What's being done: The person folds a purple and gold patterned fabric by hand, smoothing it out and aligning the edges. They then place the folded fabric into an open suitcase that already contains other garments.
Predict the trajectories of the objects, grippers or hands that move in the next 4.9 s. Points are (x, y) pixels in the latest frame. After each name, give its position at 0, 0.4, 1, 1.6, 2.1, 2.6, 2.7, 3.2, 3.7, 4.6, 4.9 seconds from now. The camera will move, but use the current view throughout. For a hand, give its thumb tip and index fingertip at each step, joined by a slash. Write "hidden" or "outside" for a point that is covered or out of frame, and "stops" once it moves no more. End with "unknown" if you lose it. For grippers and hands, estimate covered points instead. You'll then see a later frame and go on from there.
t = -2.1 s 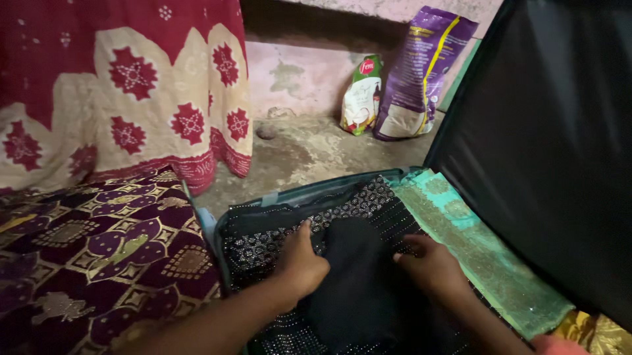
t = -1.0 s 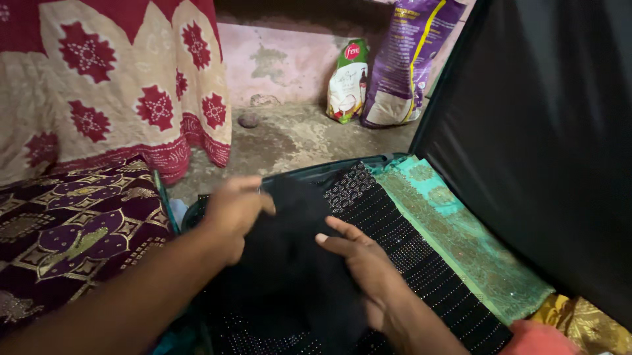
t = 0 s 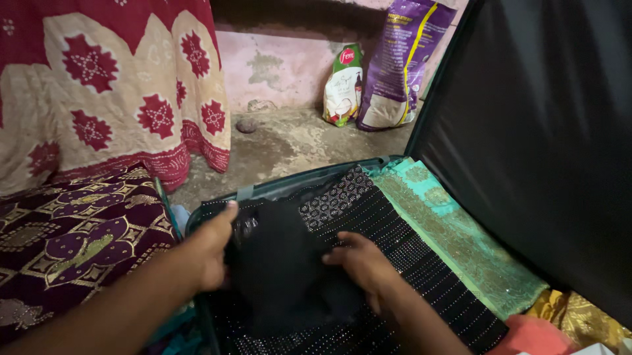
left hand: (239, 203)/(249, 236) (285, 249)/(279, 204) (280, 259)/(276, 221) (317, 290)/(313, 251) (352, 316)/(352, 271) (350, 308)/(349, 268) (345, 285)/(344, 251) (323, 247)/(318, 217) (295, 245)/(297, 212) (258, 233)/(258, 202) (234, 235)/(234, 206)
right hand: (331, 258)/(341, 240) (304, 250)/(302, 225) (291, 276)/(298, 237) (323, 288)/(331, 245) (365, 282)/(380, 243) (374, 276)/(384, 244) (376, 268)/(384, 237) (328, 247)/(328, 216) (304, 246)/(308, 212) (266, 234)/(271, 204) (240, 239)/(244, 207)

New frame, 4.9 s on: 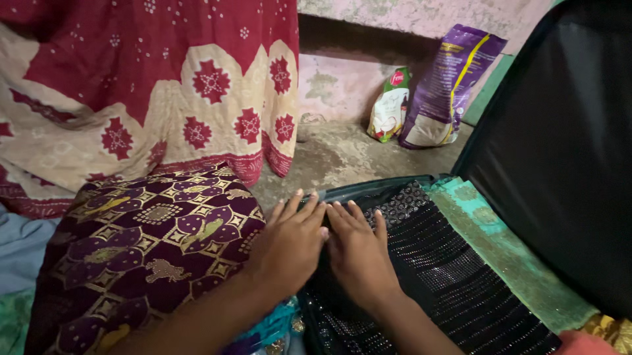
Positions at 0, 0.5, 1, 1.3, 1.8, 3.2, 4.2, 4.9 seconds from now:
left hand: (323, 230)/(322, 205) (261, 231)/(262, 204) (210, 235)/(225, 202) (185, 247)/(194, 212) (171, 252)/(157, 218) (86, 233)/(96, 245) (86, 239)/(101, 243) (78, 246)/(90, 235)
right hand: (327, 234)/(329, 207) (270, 232)/(270, 205) (232, 238)/(234, 207) (201, 274)/(204, 233) (199, 257)/(243, 211) (234, 256)/(255, 248) (233, 252)/(236, 239) (220, 260)/(255, 219)

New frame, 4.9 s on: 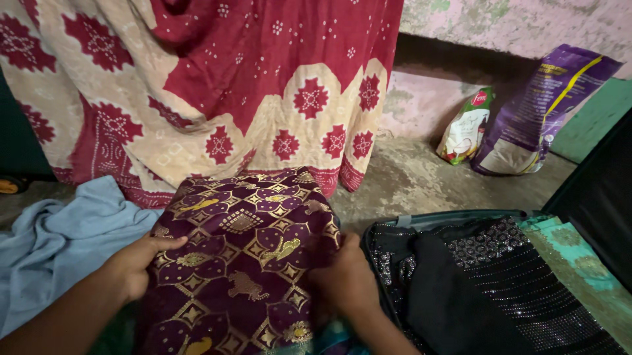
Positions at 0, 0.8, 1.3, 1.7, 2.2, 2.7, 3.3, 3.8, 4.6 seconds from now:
left hand: (188, 240)/(193, 231) (186, 236)/(192, 231) (285, 216)/(275, 217) (299, 238)/(300, 245) (301, 248)/(299, 242) (319, 255)/(317, 262) (315, 268)/(307, 270) (304, 276)/(320, 248) (324, 254)/(323, 242)
right hand: (311, 275)/(344, 238) (318, 260)/(336, 235) (321, 264)/(338, 239) (271, 294)/(281, 272) (342, 269)/(343, 257) (331, 272)/(335, 274) (345, 271)/(336, 264) (352, 275)/(347, 259) (301, 289)/(302, 287)

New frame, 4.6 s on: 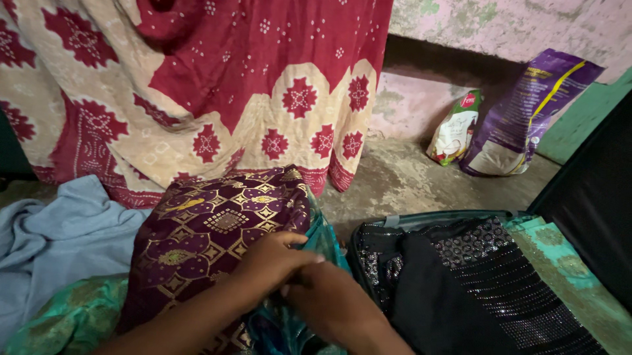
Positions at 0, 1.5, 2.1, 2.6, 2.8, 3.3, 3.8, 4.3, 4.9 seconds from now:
left hand: (310, 255)/(309, 243) (286, 345)/(319, 263) (317, 263)/(306, 233) (290, 273)/(314, 238) (294, 270)/(316, 245) (308, 266)/(296, 253) (291, 265)/(285, 252) (293, 260)/(291, 240) (313, 285)/(307, 232)
right hand: (286, 290)/(287, 289) (327, 291)/(340, 264) (331, 246)/(316, 268) (334, 293)/(336, 284) (318, 304)/(339, 281) (319, 297)/(318, 293) (327, 261)/(333, 263) (305, 285)/(305, 282) (320, 294)/(309, 288)

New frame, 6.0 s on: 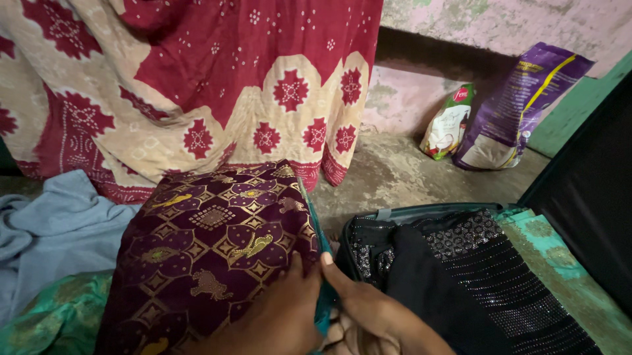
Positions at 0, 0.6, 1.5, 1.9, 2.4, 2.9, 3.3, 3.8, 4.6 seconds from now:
left hand: (321, 330)/(318, 259) (291, 303)/(320, 253) (160, 243)/(125, 238) (201, 290)/(161, 242) (197, 338)/(228, 299) (204, 345)/(212, 330) (221, 345)/(240, 319) (217, 347)/(227, 315) (225, 350)/(239, 327)
right hand: (326, 259)/(310, 309) (332, 262)/(310, 295) (317, 289)/(325, 264) (276, 317)/(279, 293) (288, 306)/(272, 285) (286, 335)/(269, 320) (283, 326)/(264, 295) (290, 296)/(274, 287) (292, 341)/(270, 313)

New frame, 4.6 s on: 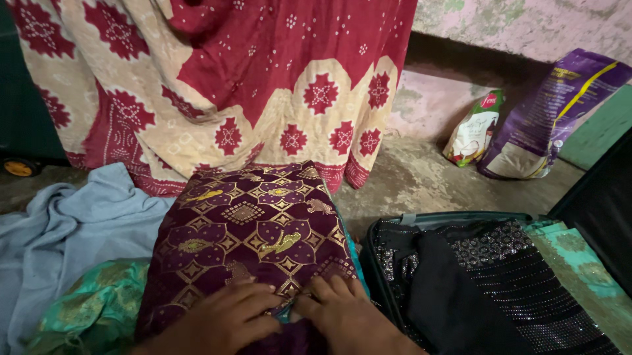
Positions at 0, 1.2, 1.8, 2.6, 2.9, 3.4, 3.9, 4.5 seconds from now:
purple and gold patterned fabric: (250, 253) (250, 253) (252, 253) (253, 251) (253, 249) (257, 247) (262, 249) (255, 250)
left hand: (258, 343)/(272, 322) (253, 322)/(265, 305) (269, 347)/(290, 297) (279, 337)/(297, 281) (267, 331)/(292, 267) (211, 255)/(201, 226) (193, 250)/(175, 260) (198, 243)/(208, 239)
right hand: (321, 341)/(300, 312) (317, 343)/(295, 297) (317, 351)/(305, 307) (327, 327)/(308, 295) (326, 303)/(306, 268) (336, 288)/(322, 256) (268, 349)/(261, 299) (249, 311)/(256, 265)

